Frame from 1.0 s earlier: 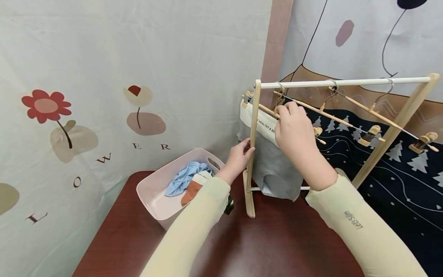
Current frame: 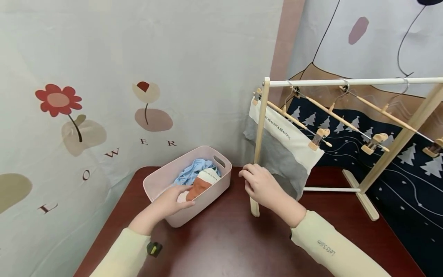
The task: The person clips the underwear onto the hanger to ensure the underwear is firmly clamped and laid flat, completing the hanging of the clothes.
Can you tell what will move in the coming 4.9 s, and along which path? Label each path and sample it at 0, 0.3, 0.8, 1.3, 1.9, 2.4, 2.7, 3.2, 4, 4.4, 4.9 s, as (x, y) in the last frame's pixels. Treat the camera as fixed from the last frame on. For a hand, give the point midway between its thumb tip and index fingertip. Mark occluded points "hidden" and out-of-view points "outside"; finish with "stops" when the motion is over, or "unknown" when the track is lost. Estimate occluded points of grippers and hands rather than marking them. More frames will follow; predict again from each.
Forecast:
orange underwear with white waistband: (201, 185) (201, 185) (201, 185) (198, 187) (194, 189) (193, 191) (192, 192) (193, 188) (199, 157) (224, 160) (240, 193)
left hand: (189, 195) (181, 207) stops
right hand: (237, 178) (223, 180) (209, 184) (203, 180) (192, 181) (188, 188) (194, 189) (195, 182) (209, 152) (236, 157) (249, 188)

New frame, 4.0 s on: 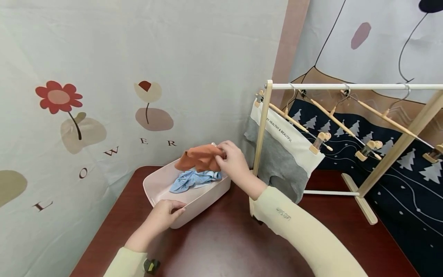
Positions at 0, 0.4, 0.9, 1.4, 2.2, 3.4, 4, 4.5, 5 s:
orange underwear with white waistband: (200, 158) (225, 161) (240, 195) (242, 217) (247, 216) (248, 219) (242, 225) (242, 225) (240, 221)
left hand: (179, 209) (179, 209) (179, 209) (179, 209) (220, 206) (233, 220) (235, 211) (224, 207) (217, 199)
right hand: (209, 153) (236, 158) (249, 190) (248, 209) (265, 210) (259, 211) (255, 207) (263, 212) (274, 208)

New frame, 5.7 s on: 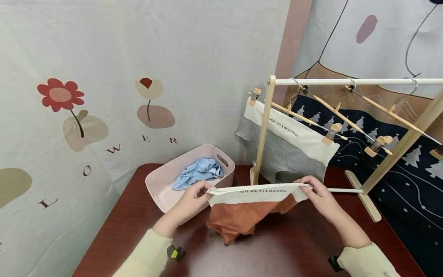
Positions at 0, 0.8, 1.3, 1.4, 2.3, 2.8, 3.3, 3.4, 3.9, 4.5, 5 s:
orange underwear with white waistband: (249, 210) (262, 232) (260, 233) (260, 233) (260, 234) (259, 233) (261, 234) (261, 234) (262, 234) (263, 234) (265, 233)
left hand: (208, 195) (213, 196) (216, 203) (216, 202) (238, 228) (242, 261) outside outside (246, 262) (240, 234) (248, 175)
right hand: (294, 187) (286, 195) (282, 196) (282, 198) (270, 222) (268, 241) (271, 272) (270, 272) (273, 250) (278, 233) (325, 137)

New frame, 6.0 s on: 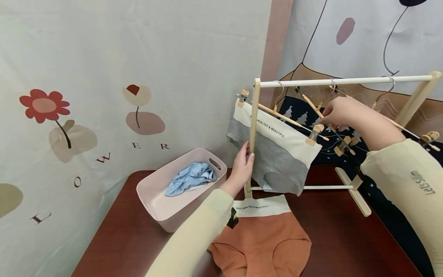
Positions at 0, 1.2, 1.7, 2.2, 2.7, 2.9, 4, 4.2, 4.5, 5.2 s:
wooden clip hanger: (320, 114) (323, 108) (334, 130) (340, 171) (330, 200) (324, 204) (261, 216) (256, 208) (255, 202) (252, 202)
left hand: (245, 147) (244, 147) (245, 148) (237, 159) (224, 201) (218, 207) (207, 212) stops
right hand: (317, 121) (322, 114) (334, 139) (343, 180) (333, 208) (327, 212) (267, 221) (260, 213) (256, 205) (253, 204)

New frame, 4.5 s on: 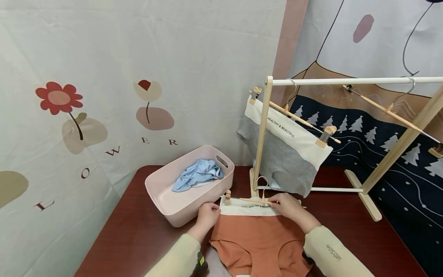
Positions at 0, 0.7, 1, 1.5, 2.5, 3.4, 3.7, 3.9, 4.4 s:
right hand: (263, 205) (260, 203) (259, 202) (259, 201) (223, 199) (219, 197) (221, 196) (222, 193) (223, 192)

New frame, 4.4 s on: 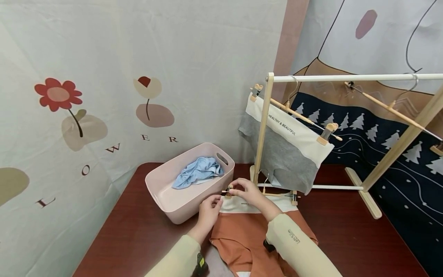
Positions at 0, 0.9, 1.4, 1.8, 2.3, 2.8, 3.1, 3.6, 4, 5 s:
orange underwear with white waistband: (255, 235) (254, 234) (254, 235) (254, 235) (254, 235) (260, 235) (262, 235) (266, 237) (270, 236) (272, 237)
left hand: (216, 199) (218, 201) (218, 199) (216, 202) (212, 208) (223, 203) (243, 201) (270, 203) (273, 199) (279, 198)
right hand: (223, 190) (224, 192) (222, 194) (220, 196) (220, 197) (244, 203) (270, 214) (296, 216) (293, 217) (293, 217)

